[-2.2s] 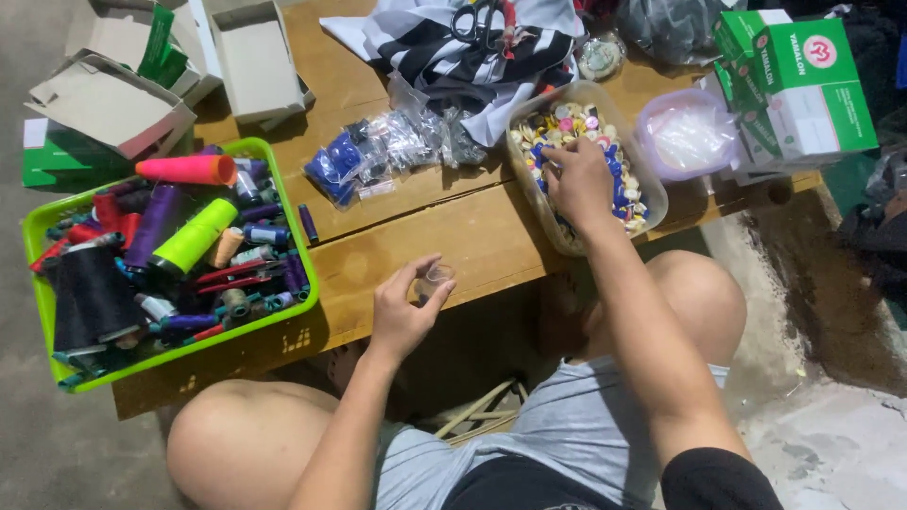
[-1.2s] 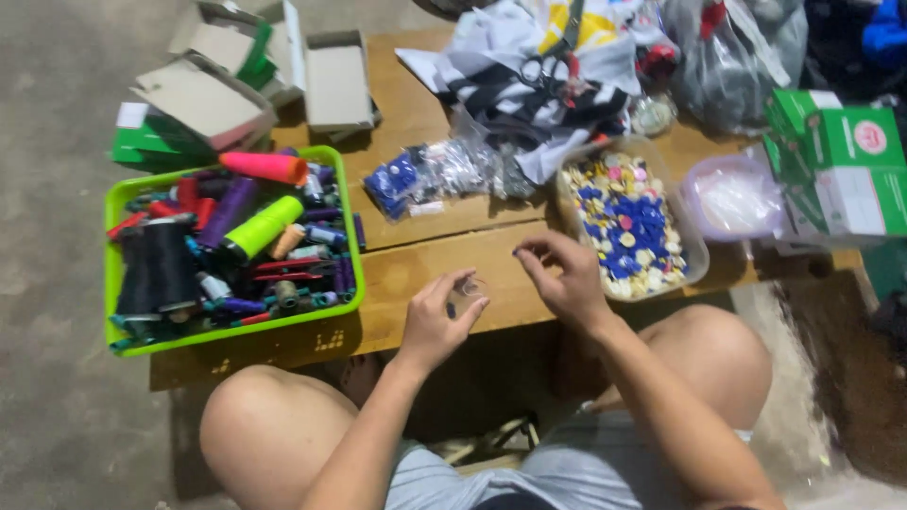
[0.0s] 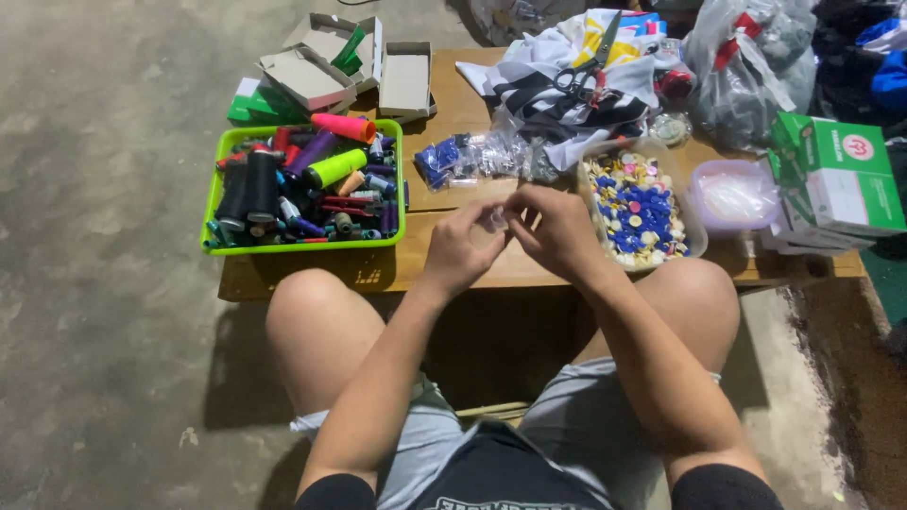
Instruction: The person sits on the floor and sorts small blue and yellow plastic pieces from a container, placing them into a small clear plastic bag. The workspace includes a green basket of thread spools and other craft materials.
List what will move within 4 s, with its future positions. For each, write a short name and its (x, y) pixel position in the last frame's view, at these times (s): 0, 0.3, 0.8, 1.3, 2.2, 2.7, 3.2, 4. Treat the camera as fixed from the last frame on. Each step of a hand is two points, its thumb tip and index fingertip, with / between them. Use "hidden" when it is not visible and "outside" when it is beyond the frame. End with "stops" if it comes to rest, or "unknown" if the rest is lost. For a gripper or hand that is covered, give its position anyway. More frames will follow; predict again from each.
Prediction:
small clear plastic bag: (495, 221) (496, 233) (474, 247) (477, 250) (488, 250) (496, 253) (483, 247) (483, 244)
left hand: (509, 236)/(506, 205) (512, 244)/(512, 217) (497, 257)/(495, 221) (500, 261)/(502, 223) (504, 259)/(498, 224) (514, 266)/(511, 228) (504, 258)/(498, 216) (500, 254)/(490, 217)
right hand: (508, 215)/(509, 210) (512, 233)/(508, 225) (494, 244)/(487, 245) (494, 250)/(495, 248) (578, 204)/(574, 191) (643, 211)/(646, 196) (656, 204)/(649, 193) (517, 212)/(518, 200)

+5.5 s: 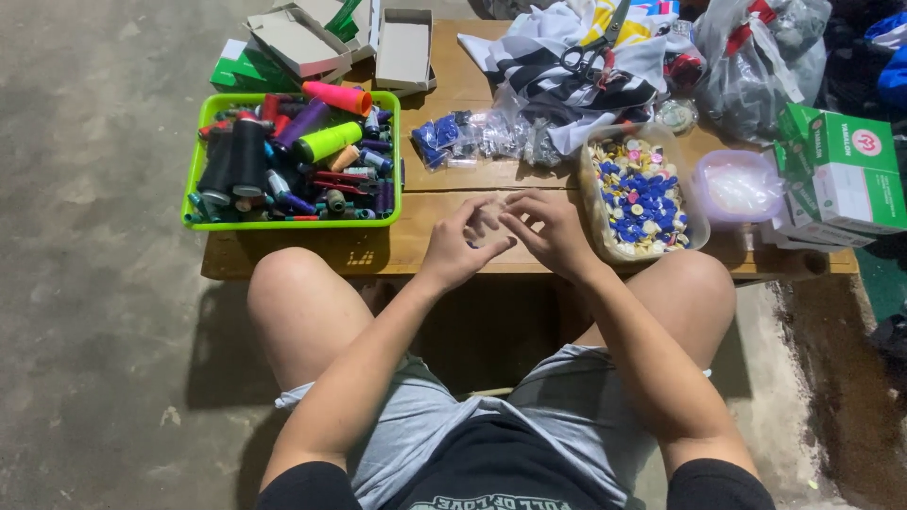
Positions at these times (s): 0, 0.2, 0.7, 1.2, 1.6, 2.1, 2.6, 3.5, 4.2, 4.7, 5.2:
small clear plastic bag: (485, 225) (496, 215) (495, 220) (491, 229) (491, 223) (503, 237) (498, 235) (497, 236) (488, 228) stops
left hand: (510, 246)/(497, 200) (493, 230)/(495, 213) (501, 244)/(495, 192) (510, 247)/(502, 197) (510, 232)/(502, 206) (517, 254)/(511, 220) (509, 255)/(505, 220) (507, 253)/(504, 216) (510, 241)/(496, 210) (506, 240)/(494, 216) (508, 244)/(495, 221)
right hand: (504, 213)/(504, 215) (516, 199)/(519, 202) (506, 212)/(510, 211) (500, 218)/(498, 213) (534, 210)/(536, 187) (647, 178)/(641, 162) (612, 173)/(606, 170) (628, 177)/(625, 170) (507, 207)/(512, 195) stops

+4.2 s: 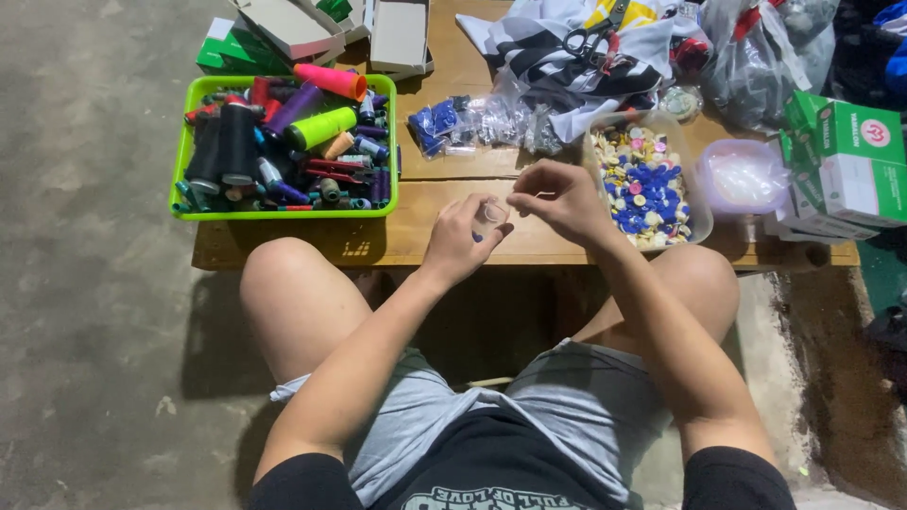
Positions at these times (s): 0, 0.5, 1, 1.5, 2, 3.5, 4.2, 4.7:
small blue button: (509, 200) (508, 195) (507, 203) (492, 210) hidden hidden hidden hidden
right hand: (508, 199)/(512, 187) (511, 199)/(508, 184) (507, 204)/(511, 190) (500, 206)/(506, 202) (523, 195)/(520, 186) (638, 212)/(632, 201) (646, 183)/(647, 174) (643, 173)/(642, 168)

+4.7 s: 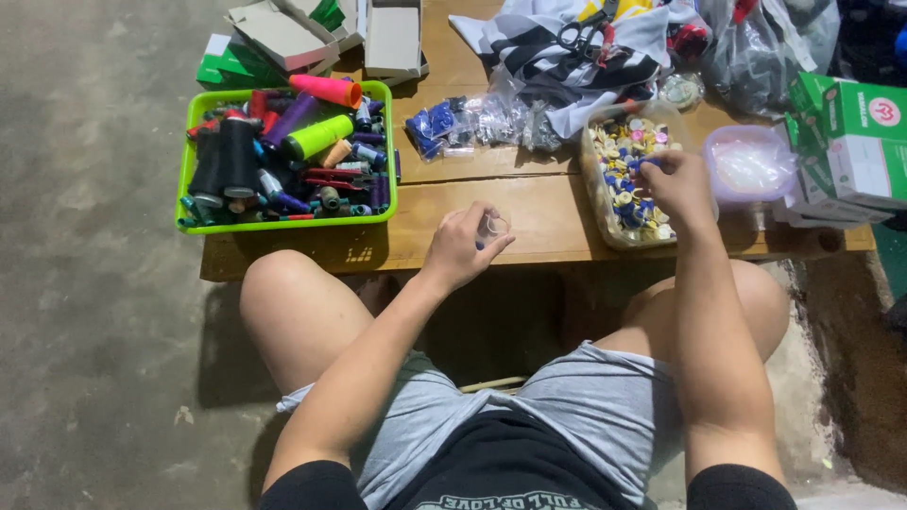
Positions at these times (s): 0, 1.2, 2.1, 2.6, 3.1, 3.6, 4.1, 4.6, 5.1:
small blue button: hidden hidden hidden hidden hidden hidden hidden (623, 158) (514, 198)
right hand: (642, 165)/(641, 160) (601, 169)/(611, 167) (513, 206)/(496, 192) (608, 195)/(601, 196) (620, 183)/(617, 180) (615, 182)/(611, 172) (618, 179)/(613, 176) (603, 160)/(603, 156) (520, 201)/(516, 195)

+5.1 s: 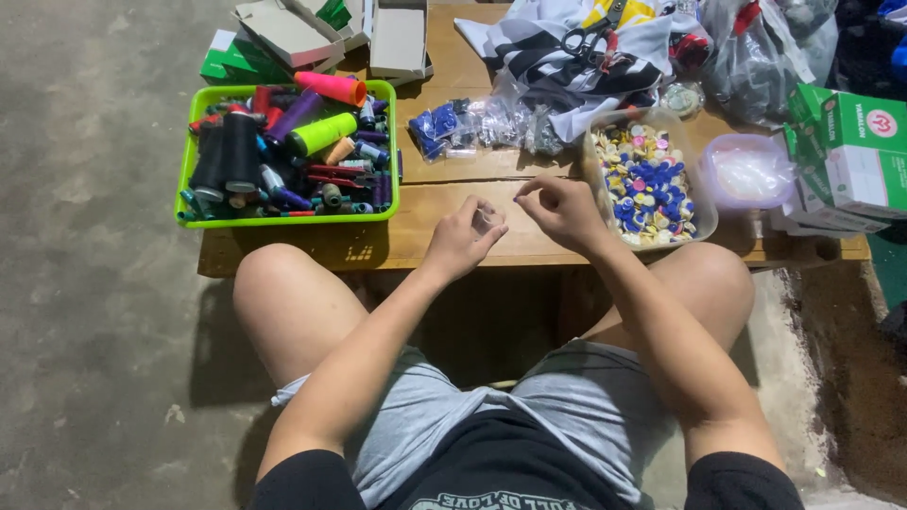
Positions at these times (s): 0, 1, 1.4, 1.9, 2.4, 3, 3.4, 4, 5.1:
small clear plastic bag: (488, 221) (486, 221) (493, 220) (492, 220) (491, 223) (464, 253) (505, 227) (484, 230) (507, 218)
left hand: (503, 231)/(491, 212) (505, 223)/(497, 211) (507, 228)/(494, 202) (507, 230)/(499, 197) (507, 226)/(495, 187) (479, 243)/(455, 208) (524, 239)/(525, 189) (506, 233)/(498, 202) (520, 228)/(523, 202)
right hand: (523, 201)/(519, 195) (553, 225)/(548, 226) (532, 198)/(521, 174) (497, 214)/(493, 203) (605, 197)/(611, 163) (647, 199)/(641, 175) (575, 195)/(569, 139) (568, 223)/(573, 230) (626, 157)/(621, 149)

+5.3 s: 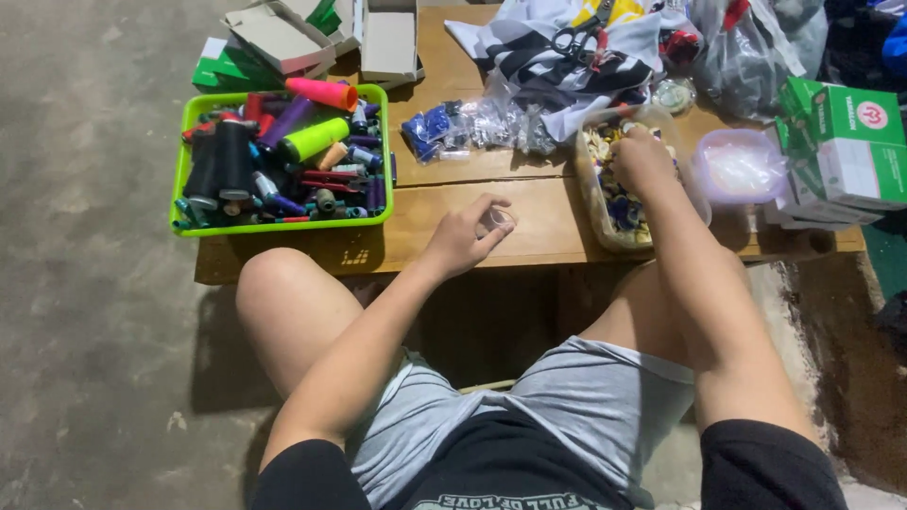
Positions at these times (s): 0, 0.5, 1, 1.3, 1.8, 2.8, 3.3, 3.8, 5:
small clear plastic bag: (495, 221) (484, 211) (485, 212) (485, 216) (502, 207) (508, 201) (504, 202) (492, 215) (491, 218)
small blue button: hidden (606, 135) (493, 198) hidden hidden hidden hidden hidden hidden
left hand: (509, 230)/(511, 204) (503, 217)/(500, 193) (491, 223)/(497, 193) (490, 220)/(499, 188) (508, 234)/(511, 216) (502, 232)/(501, 209) (505, 224)/(499, 211) (513, 237)/(498, 188) (516, 229)/(500, 200)
right hand: (615, 164)/(613, 157) (605, 140)/(604, 134) (495, 199)/(496, 191) (492, 205)/(491, 193) (521, 181)/(517, 187) (534, 177)/(528, 181) (528, 181)/(524, 184) (495, 210)/(492, 210) (627, 196)/(632, 189)

